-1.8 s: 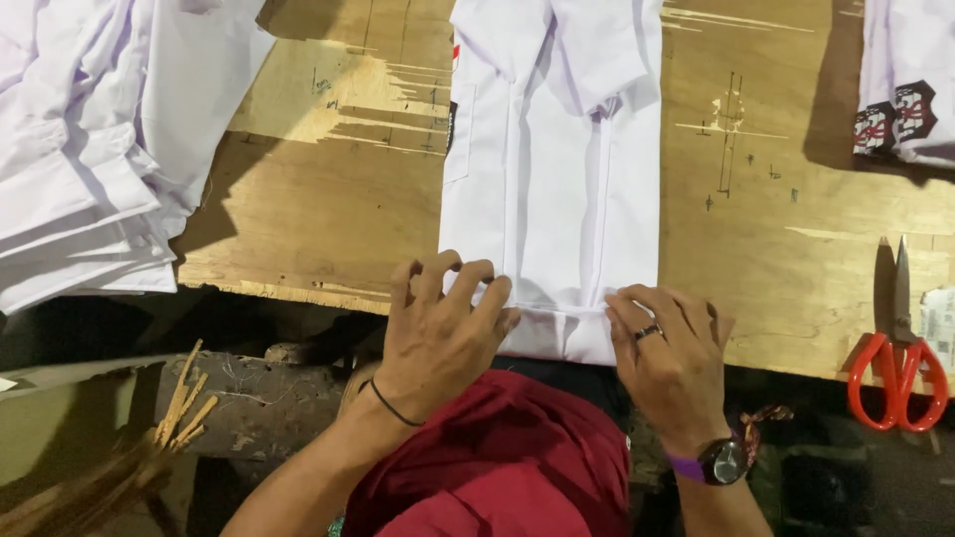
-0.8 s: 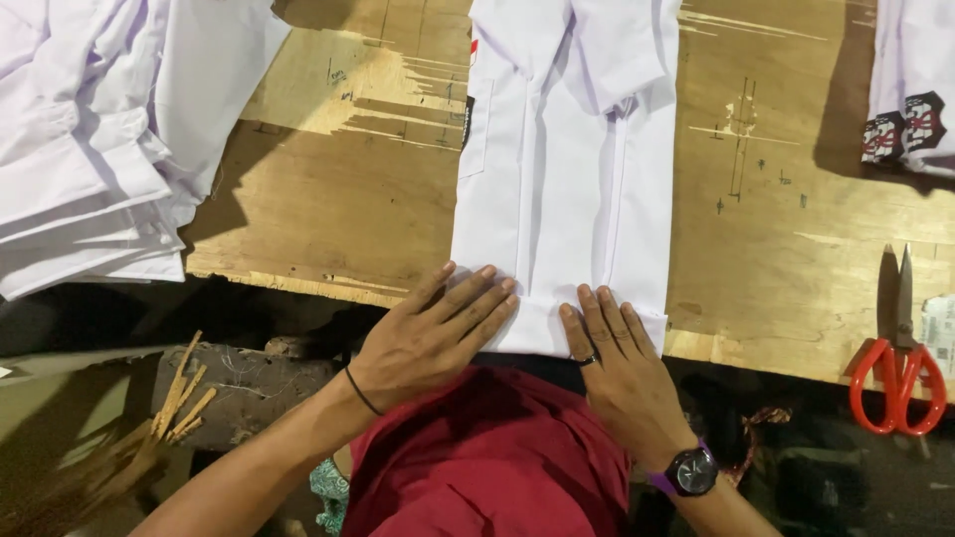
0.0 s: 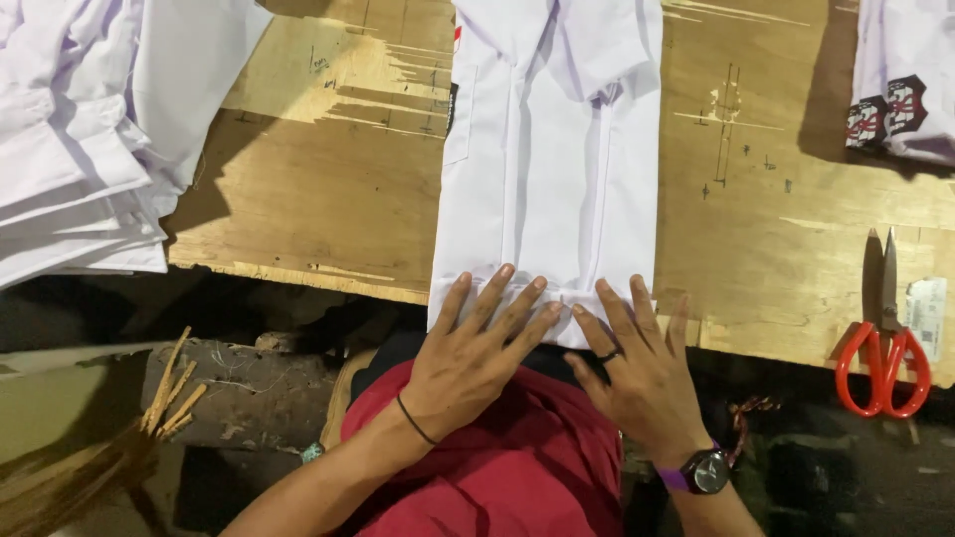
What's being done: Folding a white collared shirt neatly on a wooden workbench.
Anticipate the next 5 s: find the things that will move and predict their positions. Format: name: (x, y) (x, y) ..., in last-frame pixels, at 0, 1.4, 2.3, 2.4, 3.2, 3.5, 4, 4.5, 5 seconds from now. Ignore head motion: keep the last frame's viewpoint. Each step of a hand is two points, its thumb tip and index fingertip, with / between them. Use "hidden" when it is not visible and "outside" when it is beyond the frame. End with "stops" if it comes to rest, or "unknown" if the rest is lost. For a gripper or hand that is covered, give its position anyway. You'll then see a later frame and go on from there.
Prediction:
white collared shirt with flag patch: (552, 164) (553, 143) (571, 127) (579, 99) (567, 81) (566, 70) (567, 73) (566, 87) (555, 96)
left hand: (515, 330)/(559, 303) (448, 381)/(450, 383) (489, 30)/(475, 16) outside outside (447, 86)/(460, 92) (451, 132)/(454, 154) (456, 97)/(452, 119) (438, 147)/(413, 121)
right hand: (566, 356)/(574, 305) (631, 405)/(632, 393) (735, 83)/(748, 51) (724, 10)/outside outside (686, 144)/(676, 133) (659, 167)/(648, 171) (664, 160)/(648, 174) (631, 187)/(662, 173)

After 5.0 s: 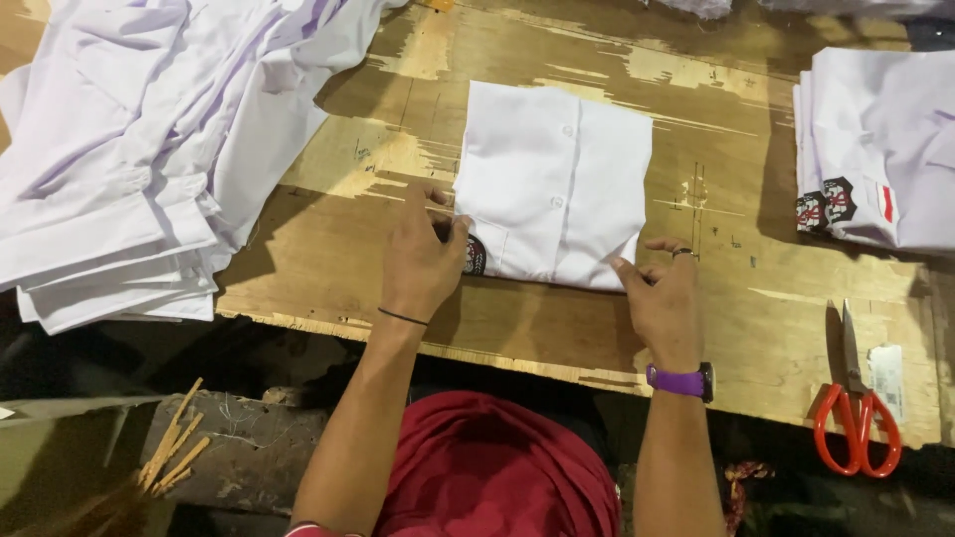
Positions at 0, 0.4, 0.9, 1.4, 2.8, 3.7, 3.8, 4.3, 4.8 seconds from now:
white collared shirt with flag patch: (555, 185) (557, 187) (554, 188) (550, 192) (630, 281) (586, 291) (586, 294) (591, 286) (596, 281)
left hand: (461, 224)/(441, 203) (538, 196)/(537, 138) (546, 180)/(514, 124) (541, 142)/(515, 91) (560, 210)/(541, 185) (511, 218)/(501, 198) (503, 230)/(503, 209) (540, 188)/(532, 184) (527, 191)/(525, 194)
right hand: (621, 260)/(648, 250) (583, 197)/(599, 159) (565, 180)/(568, 142) (556, 155)/(571, 107) (723, 269)/(706, 267) (724, 241)/(712, 231) (668, 198)/(665, 164) (673, 202)/(680, 187) (683, 188)/(696, 187)

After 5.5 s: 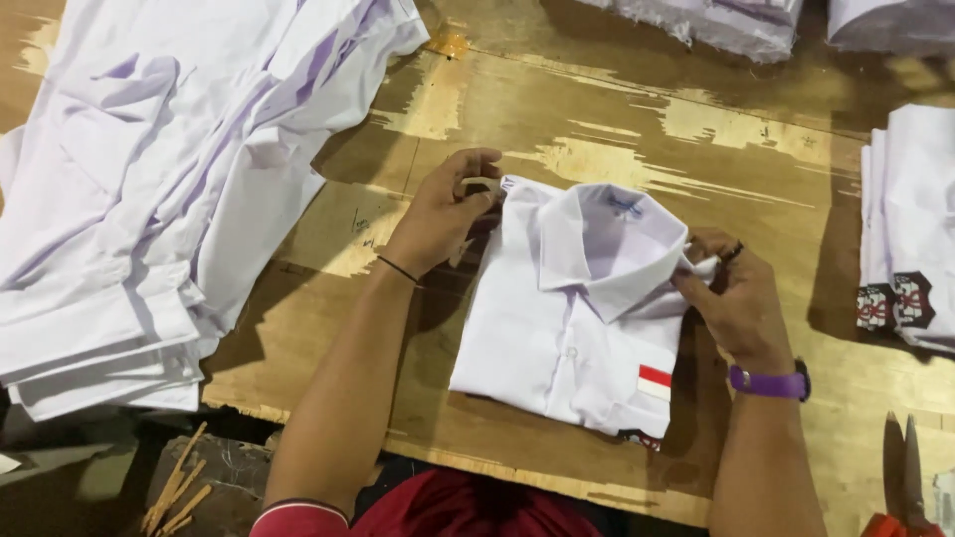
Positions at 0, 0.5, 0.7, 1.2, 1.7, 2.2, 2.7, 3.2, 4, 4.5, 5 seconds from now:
white collared shirt with flag patch: (579, 306) (580, 312) (577, 310) (571, 320) (551, 326) (560, 327) (571, 329) (564, 325) (558, 319) (552, 327) (560, 318)
left hand: (493, 191)/(502, 162) (511, 190)/(512, 197) (496, 202)/(514, 199) (502, 212)/(501, 210) (522, 221)/(530, 222) (506, 289)/(546, 246) (544, 243)/(537, 233) (519, 197)/(524, 194) (519, 231)/(498, 167) (525, 234)/(513, 175) (518, 190)/(504, 156)
right hand: (673, 270)/(691, 264) (697, 312)/(714, 304) (694, 293)/(704, 268) (704, 336)/(705, 333) (657, 417)/(644, 427) (676, 399)/(656, 403) (698, 303)/(706, 290) (679, 278)/(674, 253) (600, 183)/(589, 171) (533, 178)/(537, 190) (688, 173)/(690, 166)

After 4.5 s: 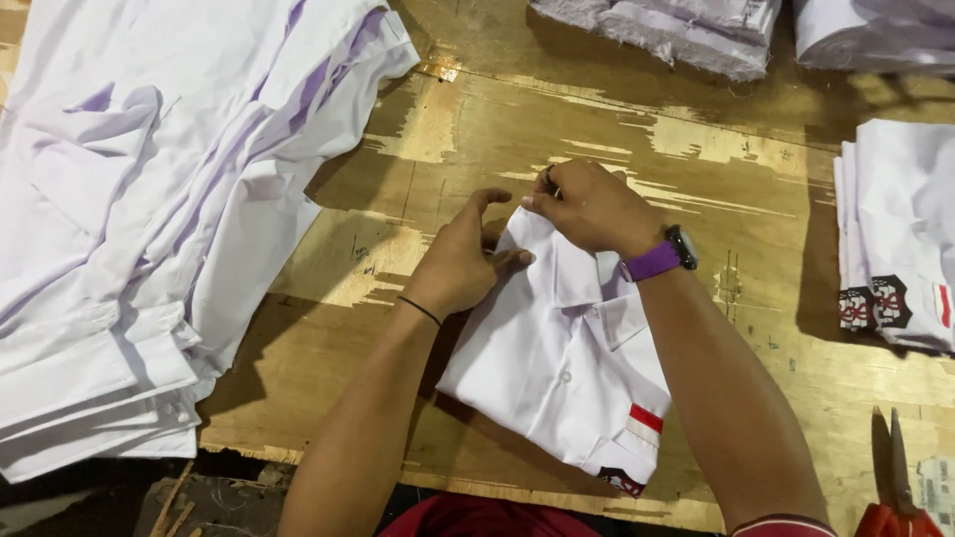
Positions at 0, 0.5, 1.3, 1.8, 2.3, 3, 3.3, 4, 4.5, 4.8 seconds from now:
white collared shirt with flag patch: (561, 351) (569, 342) (578, 343) (591, 367) (595, 374) (588, 368) (591, 352) (590, 347) (600, 368) (604, 379)
left hand: (530, 260)/(513, 201) (521, 218)/(504, 183) (644, 504)/(641, 466) (605, 477)/(604, 438) (492, 417)/(463, 392) (529, 294)/(499, 275) (524, 272)/(515, 258) (525, 246)/(527, 242) (531, 271)/(488, 237) (506, 384)/(489, 333)
right hand: (533, 204)/(536, 214) (689, 198)/(689, 190) (679, 347)/(682, 350) (687, 372)/(681, 372) (679, 398)/(682, 396) (698, 335)/(696, 345) (700, 319)/(698, 317) (699, 291)/(704, 304) (737, 347)/(743, 343) (687, 440)/(679, 433)

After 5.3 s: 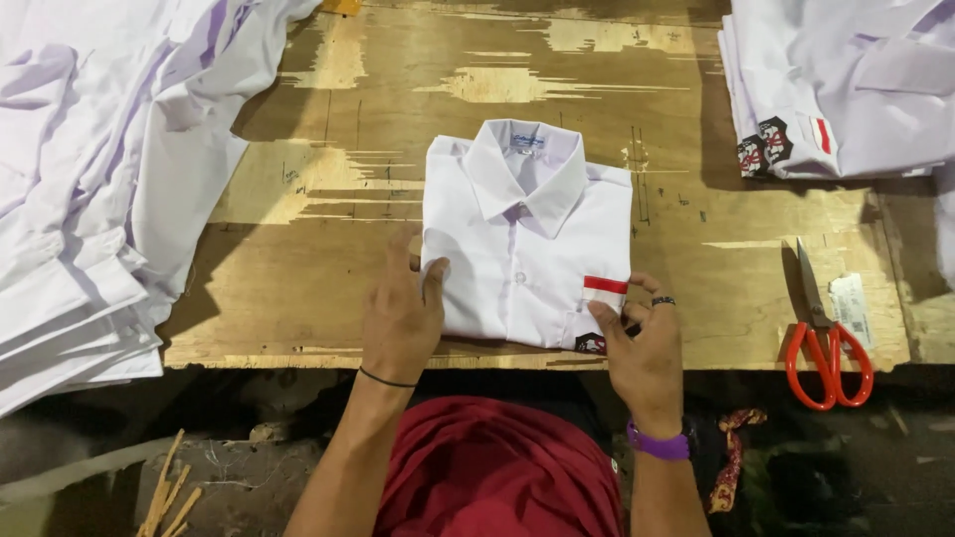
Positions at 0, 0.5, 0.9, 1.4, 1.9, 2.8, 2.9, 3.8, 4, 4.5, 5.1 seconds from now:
left hand: (443, 266)/(419, 229) (442, 299)/(421, 255) (434, 324)/(416, 265) (431, 329)/(411, 272) (433, 254)/(406, 232) (436, 186)/(411, 182) (445, 170)/(427, 166) (516, 267)/(472, 213) (513, 265)/(471, 217) (443, 173)/(438, 169) (451, 163)/(448, 161)
right hand: (595, 297)/(625, 277) (608, 340)/(638, 298) (601, 354)/(629, 312) (606, 336)/(619, 327) (631, 289)/(621, 322) (638, 221)/(643, 247) (632, 193)/(640, 216) (529, 266)/(583, 232) (529, 264)/(581, 233) (516, 176)/(527, 164) (504, 155)/(503, 130)

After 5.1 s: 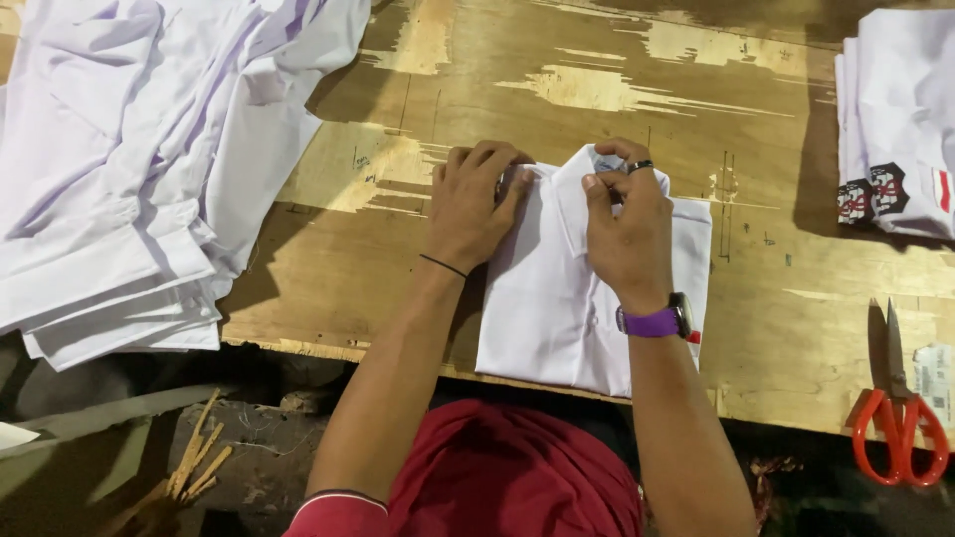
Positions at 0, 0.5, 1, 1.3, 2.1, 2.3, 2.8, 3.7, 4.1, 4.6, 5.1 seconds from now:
left hand: (532, 175)/(527, 170) (530, 168)/(530, 176) (516, 159)/(497, 141) (511, 168)/(500, 144) (586, 163)/(588, 146) (581, 146)/(571, 157) (595, 142)/(560, 157) (589, 181)/(594, 155) (592, 160)/(597, 145) (575, 152)/(561, 134) (568, 272)/(532, 208)
right hand: (594, 176)/(597, 149) (572, 176)/(598, 133) (603, 161)/(609, 118) (578, 172)/(581, 143) (646, 174)/(650, 165) (654, 158)/(651, 167) (663, 145)/(672, 189) (632, 189)/(650, 185) (646, 166)/(656, 170) (695, 150)/(698, 153) (609, 289)/(657, 255)

